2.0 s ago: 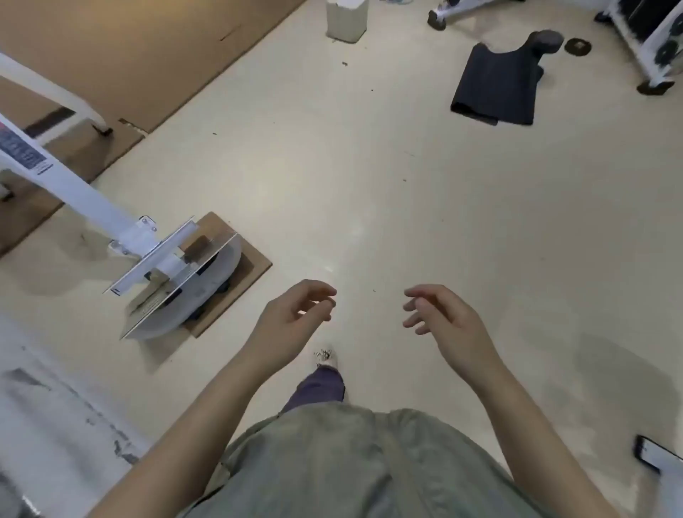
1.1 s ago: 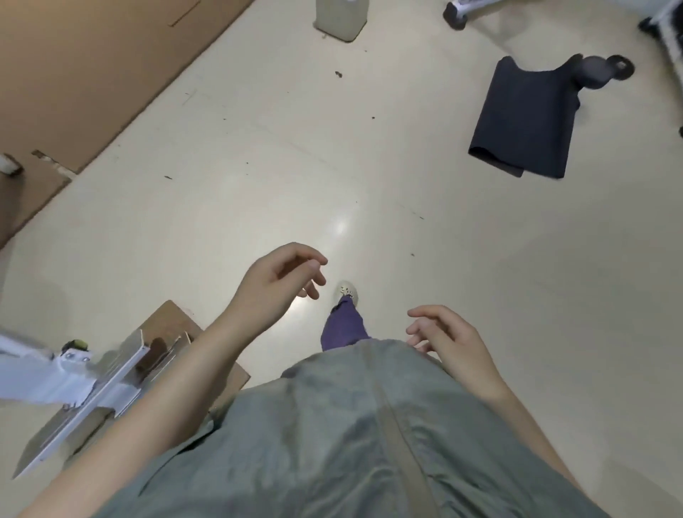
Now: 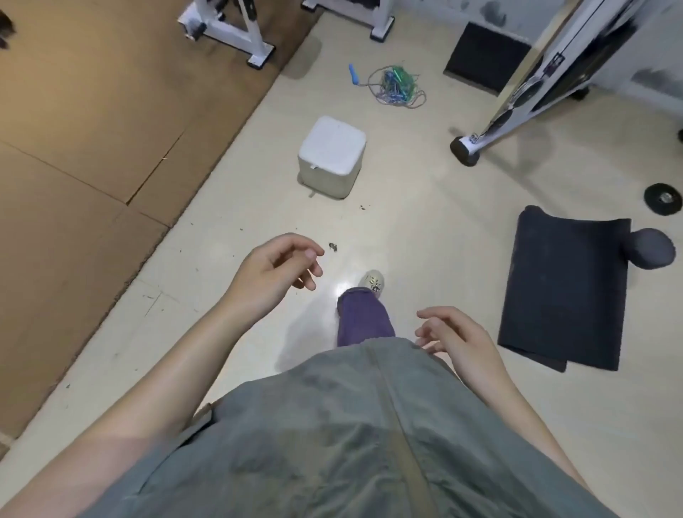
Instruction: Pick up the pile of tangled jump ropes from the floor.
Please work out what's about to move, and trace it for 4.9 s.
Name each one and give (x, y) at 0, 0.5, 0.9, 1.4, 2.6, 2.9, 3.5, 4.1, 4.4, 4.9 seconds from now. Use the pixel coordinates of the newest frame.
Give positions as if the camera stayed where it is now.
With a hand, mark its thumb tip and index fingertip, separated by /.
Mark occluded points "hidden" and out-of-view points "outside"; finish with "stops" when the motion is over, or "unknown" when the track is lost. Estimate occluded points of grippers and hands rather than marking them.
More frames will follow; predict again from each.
tangled bundle of green and blue jump ropes: (396, 87) (396, 87) (396, 87) (396, 87) (396, 87) (396, 87) (396, 87) (396, 87) (395, 88) (397, 69)
left hand: (306, 256)/(318, 260) (358, 42)/(366, 44) outside outside (385, 0)/(385, 3) outside outside (398, 32)/(397, 33) (395, 70)/(396, 67) (399, 47)/(398, 47)
right hand: (431, 322)/(416, 319) (446, 15)/(435, 11) outside outside (403, 9)/(401, 9) (409, 0)/(407, 2) outside/(412, 4) (418, 38)/(417, 42) (401, 71)/(406, 76) (403, 48)/(404, 50)

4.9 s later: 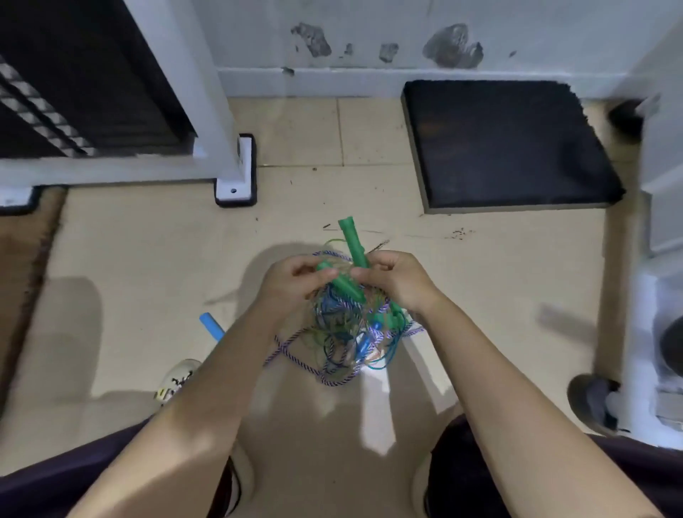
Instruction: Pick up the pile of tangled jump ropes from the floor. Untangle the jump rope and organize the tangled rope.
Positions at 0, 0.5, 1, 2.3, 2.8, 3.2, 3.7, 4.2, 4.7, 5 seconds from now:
tangled bundle of green and blue jump ropes: (353, 315) (325, 503) outside (373, 485) outside (369, 495) (376, 509) (365, 472) (348, 428) (355, 412)

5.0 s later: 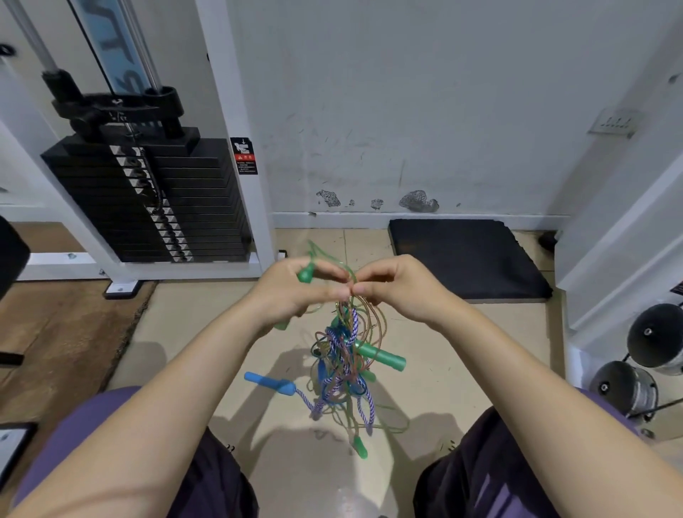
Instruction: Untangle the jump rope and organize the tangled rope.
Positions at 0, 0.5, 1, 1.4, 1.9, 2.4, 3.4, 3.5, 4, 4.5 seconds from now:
tangled bundle of green and blue jump ropes: (344, 358) (333, 357) (333, 374) (326, 388) (329, 373) (332, 385) (330, 386) (332, 382) (327, 382) (330, 355)
left hand: (349, 290)/(343, 278) (332, 305)/(324, 304) (335, 302)/(330, 278) (338, 307)/(336, 312) (343, 305)/(335, 287) (349, 311)/(343, 319) (343, 308)/(336, 313) (344, 294)/(340, 303) (351, 331)/(353, 317) (332, 271)/(331, 278)
right hand: (354, 290)/(349, 288) (385, 251)/(383, 254) (360, 264)/(365, 268) (369, 249)/(366, 243) (345, 287)/(350, 291) (362, 252)/(360, 254) (374, 245)/(368, 236) (359, 285)/(354, 274) (355, 272)/(351, 271) (341, 316)/(339, 310)

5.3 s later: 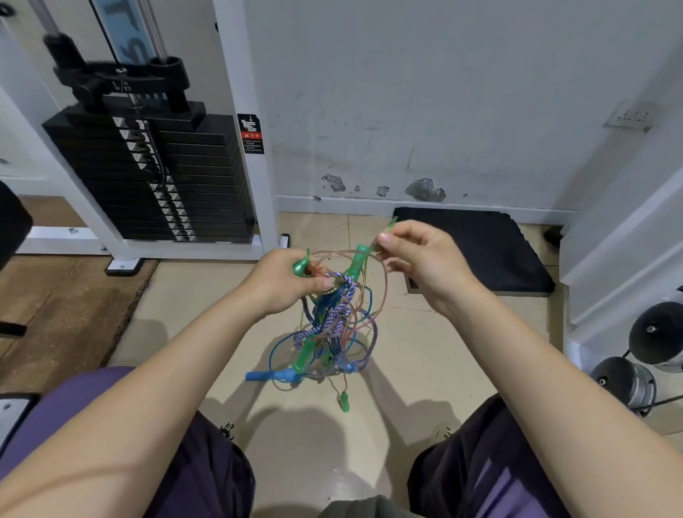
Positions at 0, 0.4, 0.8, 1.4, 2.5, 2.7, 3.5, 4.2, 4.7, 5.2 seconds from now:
tangled bundle of green and blue jump ropes: (333, 318) (337, 323) (334, 342) (327, 339) (336, 325) (328, 328) (329, 349) (318, 338) (314, 348) (338, 322)
left hand: (332, 283)/(320, 279) (343, 284)/(337, 269) (350, 307)/(344, 296) (349, 298)/(339, 298) (343, 288)/(328, 291) (317, 254)/(310, 269) (354, 315)/(346, 296) (331, 285)/(321, 290) (345, 292)/(327, 298) (325, 295)/(324, 285)
right hand: (379, 241)/(381, 243) (369, 250)/(372, 249) (387, 225)/(386, 230) (365, 262)/(368, 244) (359, 281)/(363, 281) (351, 287)/(361, 292) (354, 275)/(362, 279) (361, 270)/(386, 280) (353, 309)/(352, 300) (372, 261)/(376, 257)

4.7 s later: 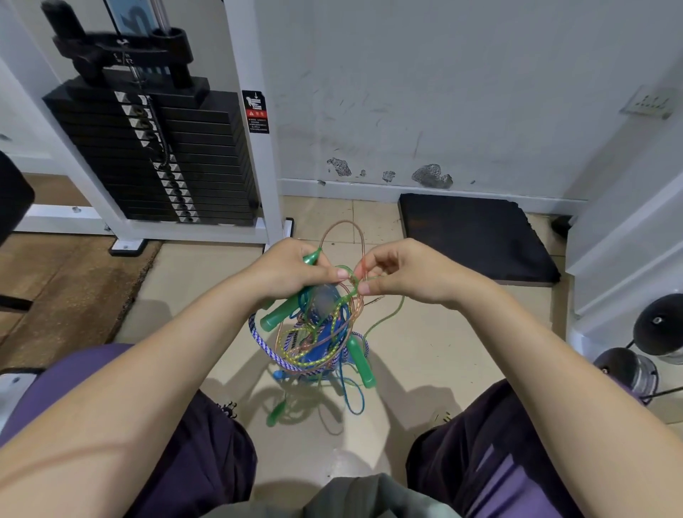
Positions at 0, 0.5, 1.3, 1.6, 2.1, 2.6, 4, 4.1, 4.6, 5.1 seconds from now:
tangled bundle of green and blue jump ropes: (318, 329) (343, 304) (341, 325) (330, 317) (336, 324) (338, 323) (353, 284) (352, 283) (340, 329) (332, 330)
left hand: (351, 274)/(333, 280) (331, 277)/(329, 267) (366, 292)/(364, 276) (358, 274)/(345, 274) (352, 285)/(349, 285) (364, 280)/(354, 272) (316, 244)/(317, 255) (313, 243)/(313, 253) (359, 279)/(356, 272) (352, 285)/(340, 287)
right hand: (358, 292)/(358, 282) (379, 243)/(384, 239) (357, 250)/(360, 255) (368, 256)/(367, 256) (361, 275)/(377, 280) (363, 259)/(360, 271) (434, 199)/(428, 214) (430, 203)/(422, 218) (377, 225)/(366, 237) (358, 263)/(361, 260)

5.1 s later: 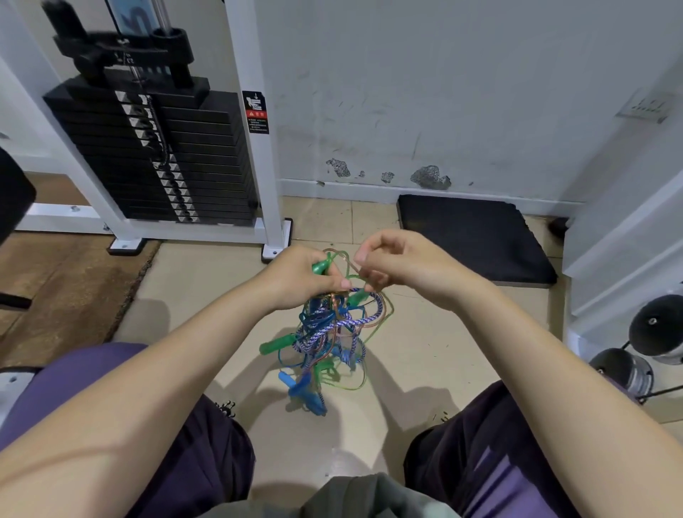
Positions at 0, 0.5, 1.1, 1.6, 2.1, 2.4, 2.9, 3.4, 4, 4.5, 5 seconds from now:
tangled bundle of green and blue jump ropes: (331, 329) (337, 320) (340, 307) (345, 319) (360, 300) (338, 317) (332, 303) (338, 305) (340, 290) (327, 340) (349, 334)
left hand: (351, 284)/(339, 286) (338, 244)/(339, 264) (311, 229)/(320, 237) (342, 248)/(344, 262) (333, 241)/(322, 234) (352, 285)/(341, 280) (340, 258)/(332, 266) (343, 257)/(335, 263) (326, 235)/(326, 255) (349, 240)/(351, 258) (335, 254)/(335, 273)
right hand: (357, 262)/(360, 260) (363, 282)/(364, 276) (359, 263)/(380, 261) (349, 280)/(364, 278) (375, 257)/(379, 261) (371, 256)/(376, 257) (367, 260)/(378, 257) (359, 278)/(368, 270) (370, 270)/(379, 258) (354, 280)/(347, 263) (389, 208)/(384, 218)

